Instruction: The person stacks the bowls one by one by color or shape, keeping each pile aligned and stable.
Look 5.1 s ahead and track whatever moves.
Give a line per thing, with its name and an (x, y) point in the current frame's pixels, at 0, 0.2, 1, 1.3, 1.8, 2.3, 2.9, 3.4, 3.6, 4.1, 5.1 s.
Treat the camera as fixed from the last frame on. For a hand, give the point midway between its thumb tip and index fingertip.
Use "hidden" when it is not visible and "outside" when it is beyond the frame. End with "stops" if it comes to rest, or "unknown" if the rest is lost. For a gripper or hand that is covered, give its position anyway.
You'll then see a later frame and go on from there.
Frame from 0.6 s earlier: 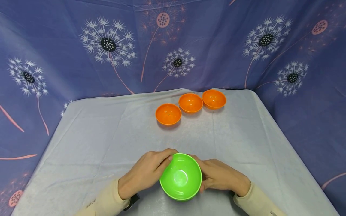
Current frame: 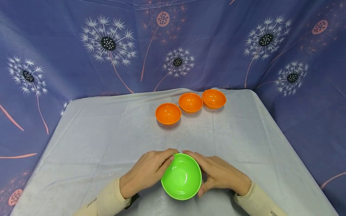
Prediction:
left hand: (180, 159) (181, 161) (180, 180) (180, 180) (179, 176) (181, 179) stops
right hand: (196, 175) (195, 176) (194, 175) (193, 175) (203, 166) (230, 102) (234, 94) (227, 99) (226, 101) (226, 101) (229, 104)

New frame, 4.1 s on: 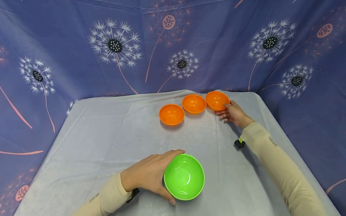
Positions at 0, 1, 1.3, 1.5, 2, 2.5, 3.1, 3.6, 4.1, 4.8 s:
orange plastic bowl: (218, 101) (221, 104) (223, 106) (223, 106) (223, 111) (221, 118) (218, 126) (214, 134) (208, 143) (202, 152)
right hand: (229, 103) (233, 106) (235, 108) (235, 108) (235, 112) (233, 116) (229, 120) (224, 124) (218, 131) (211, 137)

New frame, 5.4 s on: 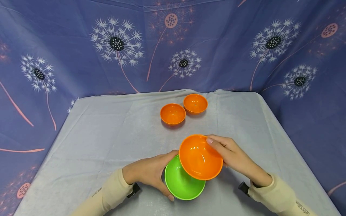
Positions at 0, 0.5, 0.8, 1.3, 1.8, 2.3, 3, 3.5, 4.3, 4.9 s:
orange plastic bowl: (201, 157) (198, 161) (197, 162) (193, 168) (189, 174) (187, 175) (186, 176) stops
right hand: (208, 141) (206, 144) (205, 145) (199, 150) (194, 154) (192, 158) (191, 159) (196, 177) (194, 180) (194, 180)

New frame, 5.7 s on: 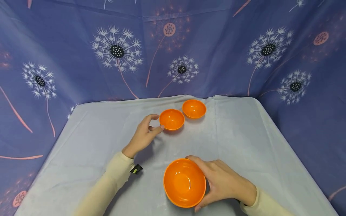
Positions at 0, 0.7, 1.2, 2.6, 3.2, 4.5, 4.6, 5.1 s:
orange plastic bowl: (172, 120) (172, 120) (172, 120) (171, 124) (165, 125) (164, 130) stops
left hand: (165, 122) (161, 116) (165, 116) (165, 115) (160, 116) (158, 119) stops

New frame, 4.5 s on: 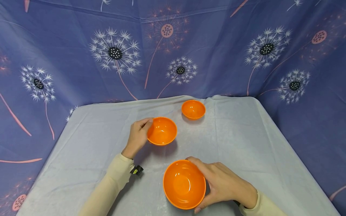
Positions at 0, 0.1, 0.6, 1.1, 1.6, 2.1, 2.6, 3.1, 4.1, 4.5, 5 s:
orange plastic bowl: (162, 131) (162, 131) (163, 133) (165, 136) (167, 142) (169, 144) (174, 152) (178, 158) (181, 170) (183, 174) (183, 178)
left hand: (156, 120) (156, 120) (158, 120) (159, 122) (163, 126) (165, 128) (169, 134) (173, 140) (177, 149) (181, 152) (182, 155)

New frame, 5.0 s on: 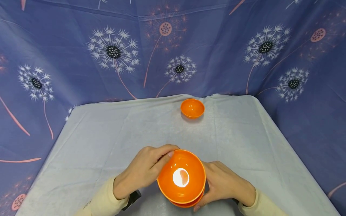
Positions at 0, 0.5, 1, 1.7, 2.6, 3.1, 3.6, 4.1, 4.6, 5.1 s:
left hand: (180, 154) (183, 158) (185, 160) (185, 161) (185, 162) (184, 161) (184, 162) (184, 162) (184, 175) (183, 185)
right hand: (194, 191) (193, 188) (193, 187) (193, 187) (192, 187) (193, 187) (193, 187) (193, 187) (193, 188) (197, 183)

